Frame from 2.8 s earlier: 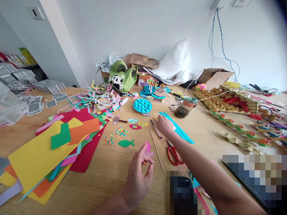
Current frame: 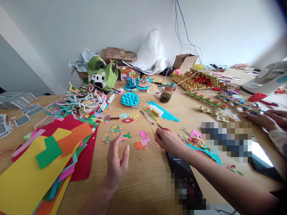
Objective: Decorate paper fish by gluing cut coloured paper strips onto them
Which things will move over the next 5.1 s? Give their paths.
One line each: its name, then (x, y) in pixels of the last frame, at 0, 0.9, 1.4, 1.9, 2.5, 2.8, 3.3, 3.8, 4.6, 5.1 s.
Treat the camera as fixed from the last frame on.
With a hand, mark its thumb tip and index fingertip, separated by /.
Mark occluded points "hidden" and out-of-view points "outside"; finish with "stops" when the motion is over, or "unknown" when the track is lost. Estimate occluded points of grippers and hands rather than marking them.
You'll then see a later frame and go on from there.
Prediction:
wooden skewer: (151, 127) (187, 117) (178, 115) stops
left hand: (126, 147)/(123, 134) (127, 147)/(124, 136) (122, 143)/(119, 132) (134, 151)/(138, 144) (121, 143)/(123, 142) (115, 146)/(119, 144) (116, 146)/(120, 143) (119, 144)/(123, 140) stops
right hand: (157, 135)/(158, 139) (192, 123)/(192, 127) (182, 118)/(184, 120) (151, 137)/(148, 136) (134, 135)/(131, 133) (137, 126)/(134, 125) (174, 107)/(172, 106) (168, 111)/(167, 110) (154, 111)/(155, 108) (154, 112)/(154, 109)

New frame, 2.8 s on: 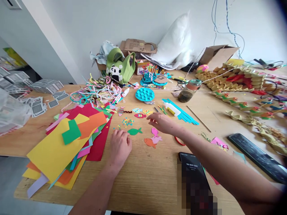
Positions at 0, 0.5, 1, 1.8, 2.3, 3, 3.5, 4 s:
left hand: (126, 138)/(130, 137) (127, 138)/(131, 136) (130, 137)/(134, 134) (130, 137)/(135, 134) stops
right hand: (150, 122)/(147, 121) (197, 107)/(194, 105) (187, 111)/(185, 110) (170, 109)/(171, 106) (169, 110)/(170, 107) (173, 112)/(170, 110) stops

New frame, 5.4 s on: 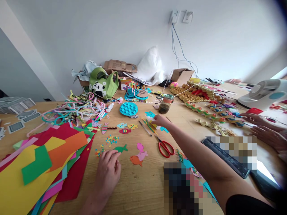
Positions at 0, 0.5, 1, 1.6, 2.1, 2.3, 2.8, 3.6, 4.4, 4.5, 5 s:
blue paper strips: (152, 115) (152, 115) (152, 115) (152, 115) (160, 120) (159, 121) (159, 120) stops
right hand: (152, 123)/(154, 122) (151, 123)/(153, 121) (159, 117)/(160, 116) (171, 122)/(171, 120) (159, 125)/(161, 120) (158, 124)/(160, 120) (157, 123)/(160, 119) (160, 123)/(162, 120) (159, 121)/(161, 120) (159, 121)/(161, 120) (161, 120)/(159, 119)

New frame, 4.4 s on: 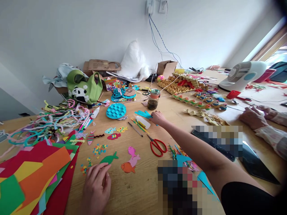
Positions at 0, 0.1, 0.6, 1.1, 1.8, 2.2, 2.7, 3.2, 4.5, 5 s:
right hand: (149, 119)/(151, 117) (149, 119)/(151, 116) (151, 118)/(149, 116) (147, 118)/(149, 117) (150, 118)/(151, 114) (155, 123)/(153, 117) (155, 122)/(153, 118) (151, 120)/(153, 119) (145, 114)/(146, 111) (152, 110)/(154, 110)

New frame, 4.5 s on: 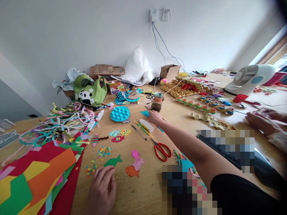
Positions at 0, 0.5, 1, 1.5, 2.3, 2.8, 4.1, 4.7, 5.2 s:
blue paper strips: (151, 119) (154, 132) stops
left hand: (112, 175)/(117, 170) (112, 176)/(117, 169) (113, 176)/(118, 170) (111, 176)/(117, 169) (109, 176)/(116, 168) (108, 176)/(115, 169) (101, 174)/(106, 169) stops
right hand: (149, 117)/(149, 114) (156, 113)/(158, 113) (166, 119)/(167, 117) (148, 127)/(151, 121) (145, 127)/(148, 123) (146, 126)/(150, 120) (195, 162)/(191, 157) (148, 130)/(150, 123) (149, 129)/(151, 124)

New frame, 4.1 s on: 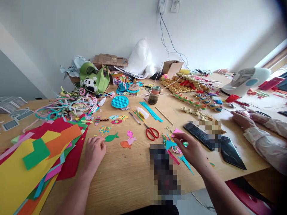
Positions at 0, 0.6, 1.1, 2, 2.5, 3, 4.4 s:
right hand: (174, 138)/(172, 135) (143, 117)/(145, 111) (144, 116)/(146, 112) (139, 118)/(141, 117) (139, 115)/(139, 116) (141, 113)/(141, 115) (136, 105)/(137, 106)

